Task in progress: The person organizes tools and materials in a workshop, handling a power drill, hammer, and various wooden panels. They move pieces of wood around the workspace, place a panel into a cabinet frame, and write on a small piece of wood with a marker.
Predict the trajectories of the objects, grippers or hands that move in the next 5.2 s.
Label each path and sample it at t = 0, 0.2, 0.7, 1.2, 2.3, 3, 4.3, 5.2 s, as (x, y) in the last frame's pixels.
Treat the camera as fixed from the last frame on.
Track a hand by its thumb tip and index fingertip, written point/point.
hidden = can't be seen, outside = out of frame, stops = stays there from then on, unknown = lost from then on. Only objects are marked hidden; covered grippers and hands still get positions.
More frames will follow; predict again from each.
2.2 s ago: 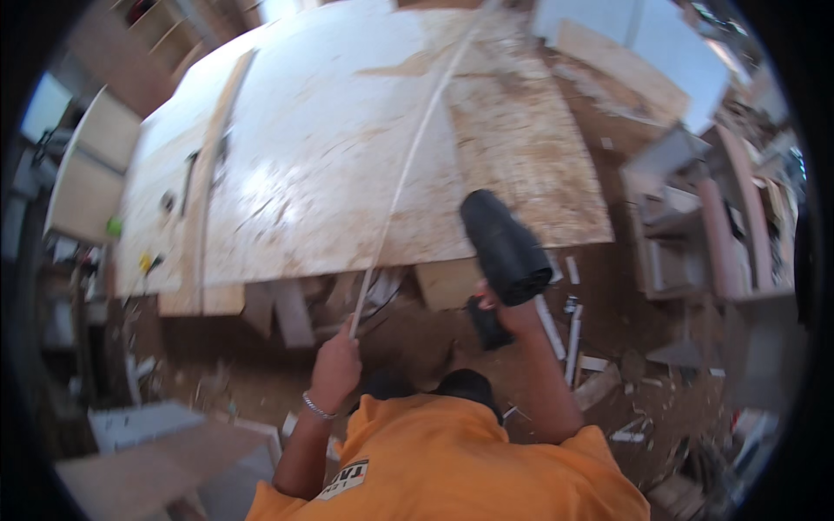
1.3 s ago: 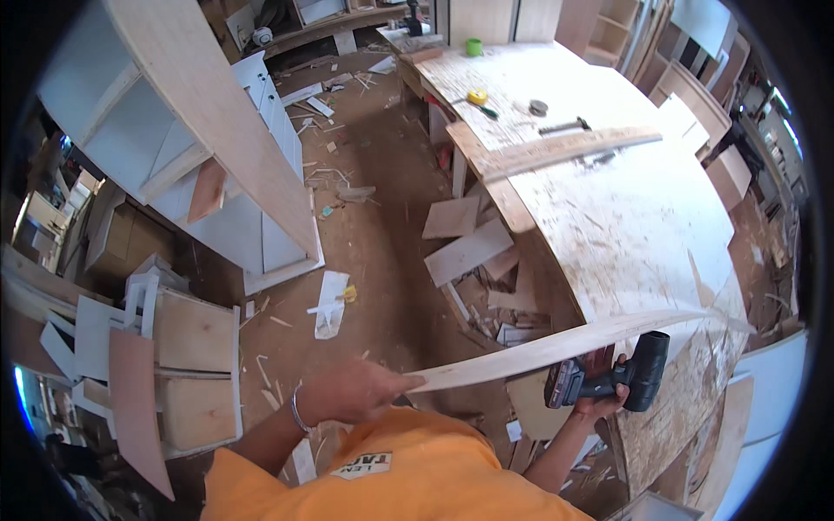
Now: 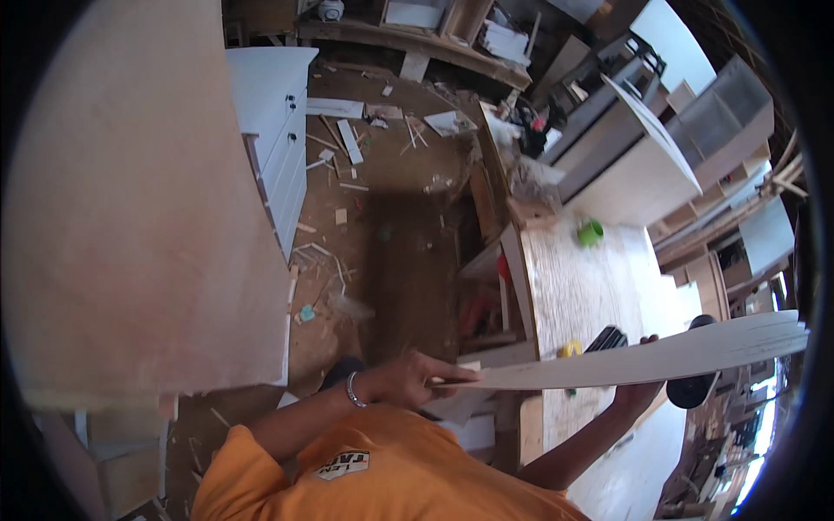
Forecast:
long white laminated panel strip: (639, 365) (635, 275) (543, 77) outside outside outside (255, 18) (255, 18)
black cordless blower: (678, 378) (671, 298) (564, 76) (495, 23) (402, 38) (349, 26) (332, 39) (365, 51)
left hand: (452, 393)/(479, 374) (449, 302)/(468, 281) (467, 69)/(471, 64) (440, 4)/(436, 4) outside outside/(226, 2) (242, 54)/(239, 62) (332, 35)/(328, 37)
right hand: (653, 359)/(655, 342) (635, 263)/(635, 256) (548, 71)/(552, 75) (479, 25)/(491, 24) (397, 40)/(398, 40) (348, 28)/(348, 29) (329, 39)/(336, 41) (361, 50)/(368, 55)

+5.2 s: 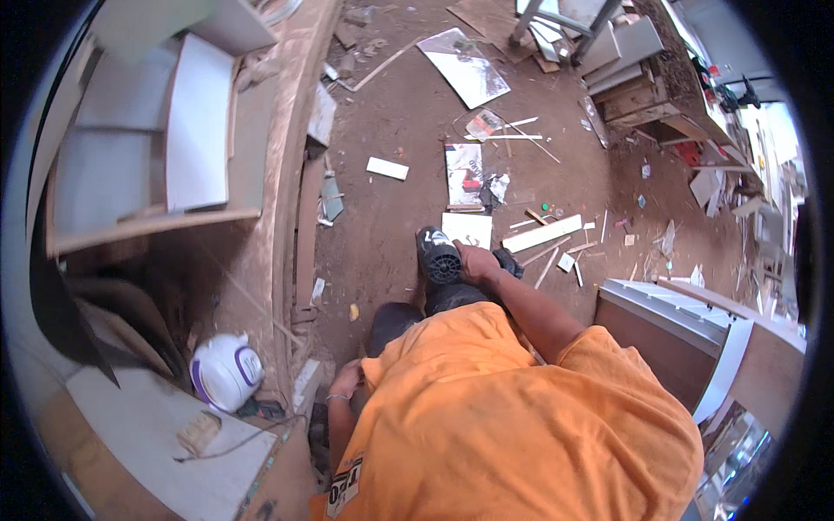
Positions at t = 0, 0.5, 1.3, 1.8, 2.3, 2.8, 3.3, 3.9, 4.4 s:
black cordless blower: (439, 257) (472, 122) (555, 135) (623, 162) (655, 169) (719, 208) (739, 237) (767, 189) (775, 218)
left hand: (364, 356)/(372, 361) (342, 190)/(344, 202) outside/(456, 5) (589, 46)/(582, 48) (669, 149)/(657, 150) (728, 206)/(719, 208) (742, 197)/(733, 197) (769, 201)/(768, 198) (776, 205)/(772, 194)
right hand: (460, 268)/(456, 244) (463, 139)/(475, 125) (546, 127)/(550, 139) (617, 150)/(616, 165) (655, 165)/(653, 173) (719, 202)/(717, 211) (740, 234)/(737, 238) (772, 207)/(776, 208) (772, 213)/(770, 210)

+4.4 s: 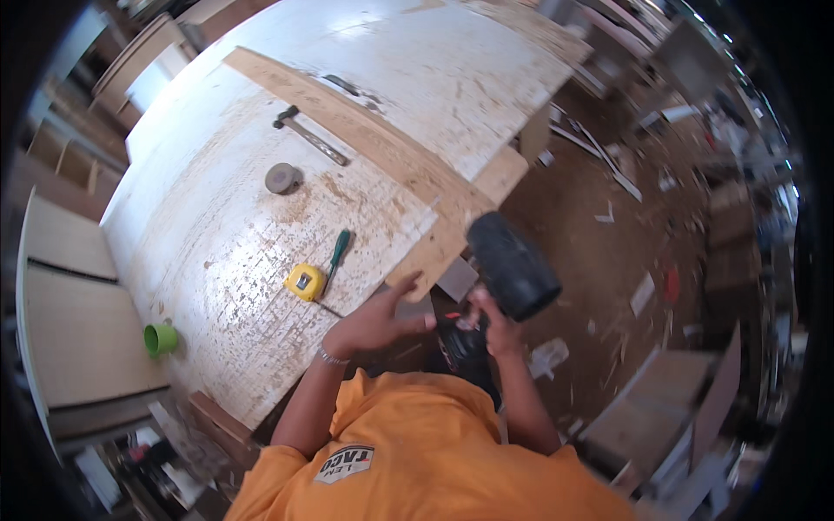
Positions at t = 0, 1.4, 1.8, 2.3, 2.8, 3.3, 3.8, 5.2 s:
black cordless blower: (506, 276) (416, 80) (537, 207) (480, 350) (393, 422) (441, 362) (512, 312) (483, 343)
left hand: (428, 322)/(413, 273) (417, 196)/(389, 181) (428, 178)/(394, 167) (448, 335)/(477, 328) (459, 353)/(460, 343) (506, 344)/(503, 337) (514, 359)/(509, 364) (474, 361)/(474, 370)
right hand: (468, 310)/(464, 293) (417, 162)/(402, 137) (542, 222)/(527, 208) (503, 343)/(491, 320) (413, 391)/(382, 385) (454, 333)/(434, 314) (527, 307)/(510, 284) (492, 336)/(470, 330)

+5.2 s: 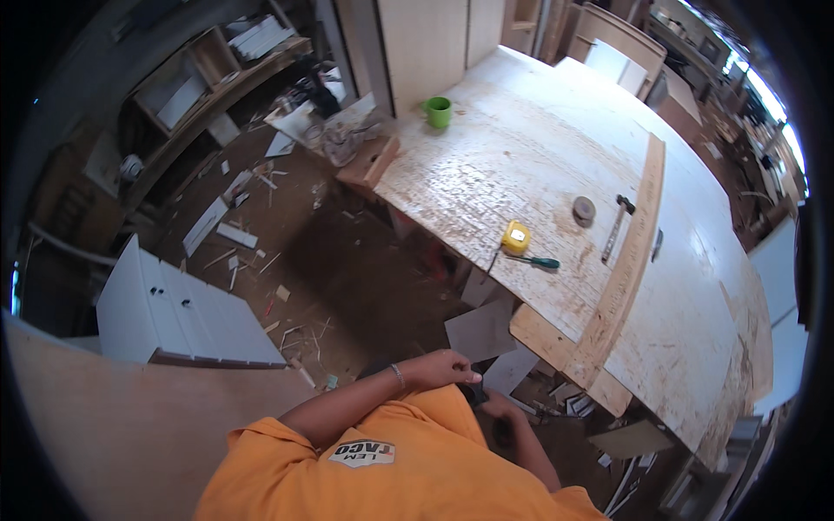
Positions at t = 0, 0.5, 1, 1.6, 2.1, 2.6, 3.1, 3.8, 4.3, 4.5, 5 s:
black cordless blower: (474, 395) (460, 326) (438, 238) (335, 78) (365, 90) (343, 102) stops
left hand: (475, 380)/(460, 384) (420, 313)/(419, 314) (368, 290)/(366, 295) (282, 315)/(284, 319) (344, 345)/(351, 352) (370, 398)/(373, 397) (468, 498)/(465, 499) (505, 512)/(506, 509) outside outside outside
right hand: (469, 409)/(470, 391) (410, 354)/(414, 335) (450, 268)/(459, 242) (333, 80)/(337, 69) (366, 109)/(374, 100) (256, 319)/(251, 319) (342, 401)/(340, 396) outside (283, 520)/(294, 510) (285, 512)/(294, 506) outside

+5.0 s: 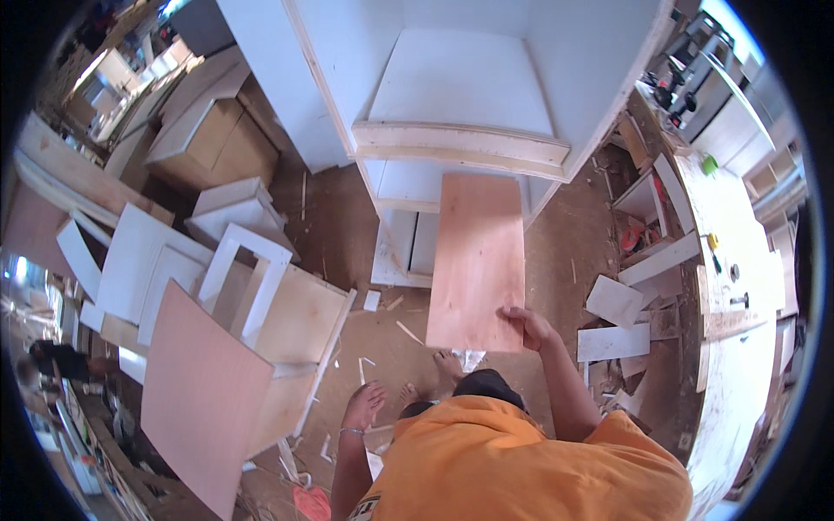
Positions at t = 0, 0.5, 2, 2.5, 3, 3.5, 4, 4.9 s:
small pinkish plywood board: (478, 260) (443, 341) hidden (614, 386) (693, 401) (718, 380) (714, 361) hidden
left hand: (372, 385)/(378, 384) (411, 381)/(418, 380) (443, 454)/(439, 451) (546, 394)/(549, 386) (663, 403)/(662, 394) (705, 323)/(695, 326) (578, 207)/(573, 217) (565, 175)/(561, 180)
right hand: (504, 311)/(496, 314) (500, 389)/(506, 379) (521, 517)/(525, 514) (585, 451)/(583, 440) (653, 424)/(646, 413) (704, 396)/(703, 384) (706, 370)/(700, 373) (631, 177)/(631, 180)

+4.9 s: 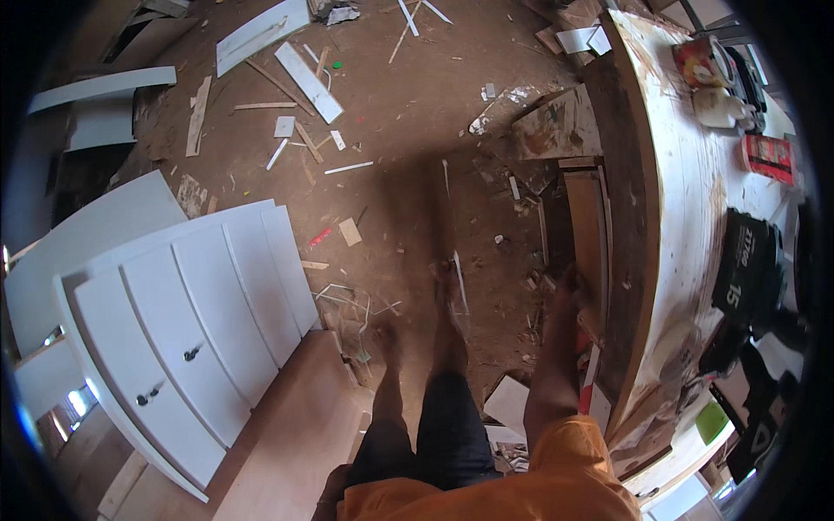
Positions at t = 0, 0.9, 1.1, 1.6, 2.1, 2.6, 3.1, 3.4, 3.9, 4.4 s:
white-fronted tool drawer: (585, 247) (479, 266) (475, 262) (503, 235) hidden hidden hidden hidden hidden hidden
white marker: hidden hidden hidden (514, 355) outside outside outside outside stops
black marker cap: hidden hidden hidden hidden (446, 519) outside (570, 518) stops
left hand: (353, 473)/(354, 467) (392, 302)/(389, 292) (384, 305)/(390, 291) (482, 256)/(485, 256) outside/(446, 518) outside (570, 520)/(565, 517) outside/(561, 519) stops
right hand: (570, 272)/(573, 267) (423, 264)/(428, 267) (398, 246)/(418, 243) (494, 365)/(511, 358) outside/(441, 519) outside outside outside outside outside

